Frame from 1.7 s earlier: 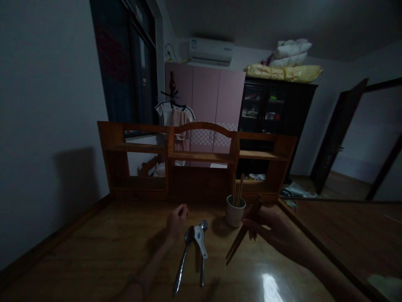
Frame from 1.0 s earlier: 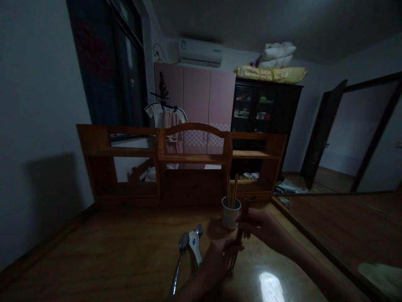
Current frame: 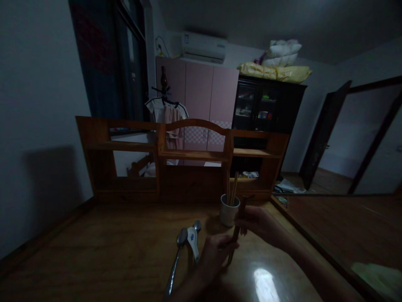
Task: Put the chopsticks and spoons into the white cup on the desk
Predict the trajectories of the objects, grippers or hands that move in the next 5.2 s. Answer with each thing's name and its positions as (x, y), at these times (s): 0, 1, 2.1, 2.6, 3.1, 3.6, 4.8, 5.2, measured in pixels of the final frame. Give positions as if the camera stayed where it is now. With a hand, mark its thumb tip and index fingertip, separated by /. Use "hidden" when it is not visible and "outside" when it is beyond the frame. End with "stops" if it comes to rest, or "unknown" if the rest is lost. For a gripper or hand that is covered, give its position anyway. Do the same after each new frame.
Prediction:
left hand: (238, 244)/(240, 246) (235, 244)/(242, 246) (234, 242)/(241, 256) (234, 243)/(240, 255) (234, 244)/(241, 257) (234, 244)/(240, 258) (237, 252)/(241, 251) (237, 247)/(240, 254)

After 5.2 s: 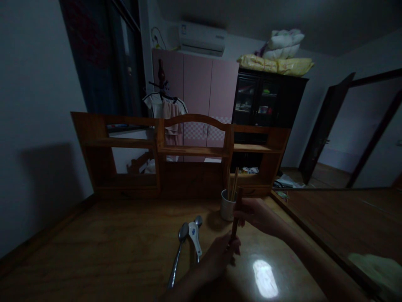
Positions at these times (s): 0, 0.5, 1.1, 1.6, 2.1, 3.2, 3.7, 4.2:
dark brown chopsticks: (236, 221) (248, 193) (243, 185) (239, 190) stops
left hand: (238, 241)/(241, 247) (244, 253)/(240, 237) (239, 255)/(243, 242) (238, 256)/(243, 242) stops
right hand: (236, 214)/(237, 216) (250, 186)/(249, 186) (245, 173)/(248, 176) (240, 182)/(243, 186) (238, 182)/(241, 186) (238, 184)/(239, 187) stops

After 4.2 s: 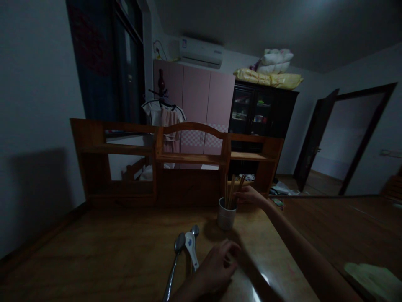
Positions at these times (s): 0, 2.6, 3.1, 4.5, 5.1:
white ceramic spoon: (191, 247) (189, 250) (193, 247) (196, 236) (196, 237)
left hand: (233, 267)/(242, 253) (194, 225)/(190, 224) (194, 219)/(190, 221) (190, 222)/(192, 224) (190, 223)/(192, 224)
right hand: (234, 194)/(236, 197) (266, 256)/(267, 229) (192, 230)/(192, 229) (200, 226)/(199, 225) (201, 227)/(200, 224)

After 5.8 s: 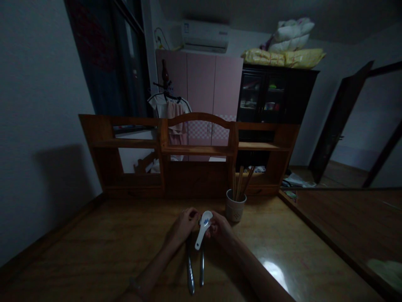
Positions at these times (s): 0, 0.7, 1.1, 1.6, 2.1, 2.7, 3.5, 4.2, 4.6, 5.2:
white ceramic spoon: (203, 228) (202, 234) (202, 235) (202, 237) (201, 237) (201, 237) (201, 238) (200, 235) (201, 233) (202, 219)
right hand: (210, 213)/(206, 219) (206, 220)/(205, 223) (206, 221)/(206, 224) (206, 221)/(206, 224) (205, 223)/(203, 224) (205, 224)/(204, 224) (205, 227)/(203, 223) (205, 228)/(203, 222) (204, 227)/(203, 222) (211, 212)/(211, 208)

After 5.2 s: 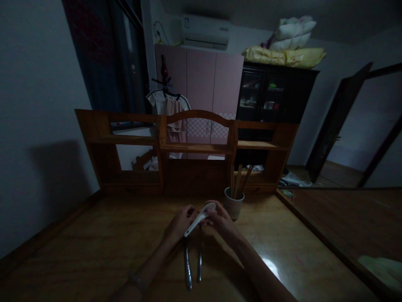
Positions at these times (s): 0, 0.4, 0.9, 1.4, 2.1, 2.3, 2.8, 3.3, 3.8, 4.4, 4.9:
white ceramic spoon: (200, 217) (244, 155) (228, 187) (227, 192) hidden hidden hidden (228, 193) stops
small slim metal spoon: (200, 253) (200, 253) (200, 253) (200, 253) (200, 253) (200, 253) (200, 253) (200, 253) (200, 246) (257, 177) (247, 191)
left hand: (197, 212)/(198, 214) (196, 212)/(197, 207) (193, 211)/(192, 201) (191, 211)/(192, 201) (192, 211)/(194, 204) (192, 212)/(194, 204) (192, 212)/(194, 204) (193, 212)/(195, 206) stops
right hand: (210, 210)/(209, 206) (255, 151)/(250, 150) (234, 178)/(233, 180) (233, 187)/(230, 188) (232, 188)/(230, 189) (233, 187)/(232, 189) (233, 185)/(234, 188) (208, 213)/(206, 208) (212, 213)/(209, 214) (274, 169)/(271, 169) (253, 181)/(252, 183)

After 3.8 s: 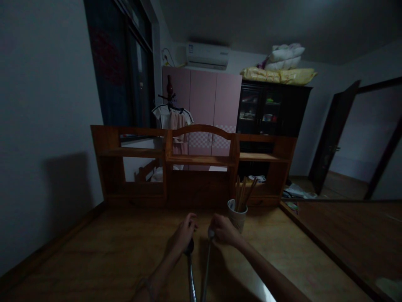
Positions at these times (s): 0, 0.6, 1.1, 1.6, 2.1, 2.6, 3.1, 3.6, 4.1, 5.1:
small slim metal spoon: (208, 260) (260, 190) (251, 203) (247, 209) stops
large metal spoon: (190, 270) (190, 270) (190, 270) (190, 270) (190, 270) (190, 270) (190, 270) (191, 276) (195, 261) (199, 247)
left hand: (194, 221)/(197, 217) (194, 222)/(196, 217) (194, 222)/(197, 218) (194, 222)/(197, 218) (194, 222)/(197, 218) (194, 222)/(197, 217) (196, 223)/(189, 234) (198, 231)/(189, 240) (191, 222)/(186, 234) (191, 215)/(187, 230)
right hand: (216, 226)/(213, 227) (276, 181)/(273, 181) (256, 193)/(255, 195) (250, 196)/(251, 198) (249, 199)/(250, 201) (255, 194)/(255, 197) (247, 214)/(246, 215) (228, 251)/(227, 256) (222, 253)/(220, 258) (200, 246)/(197, 234)

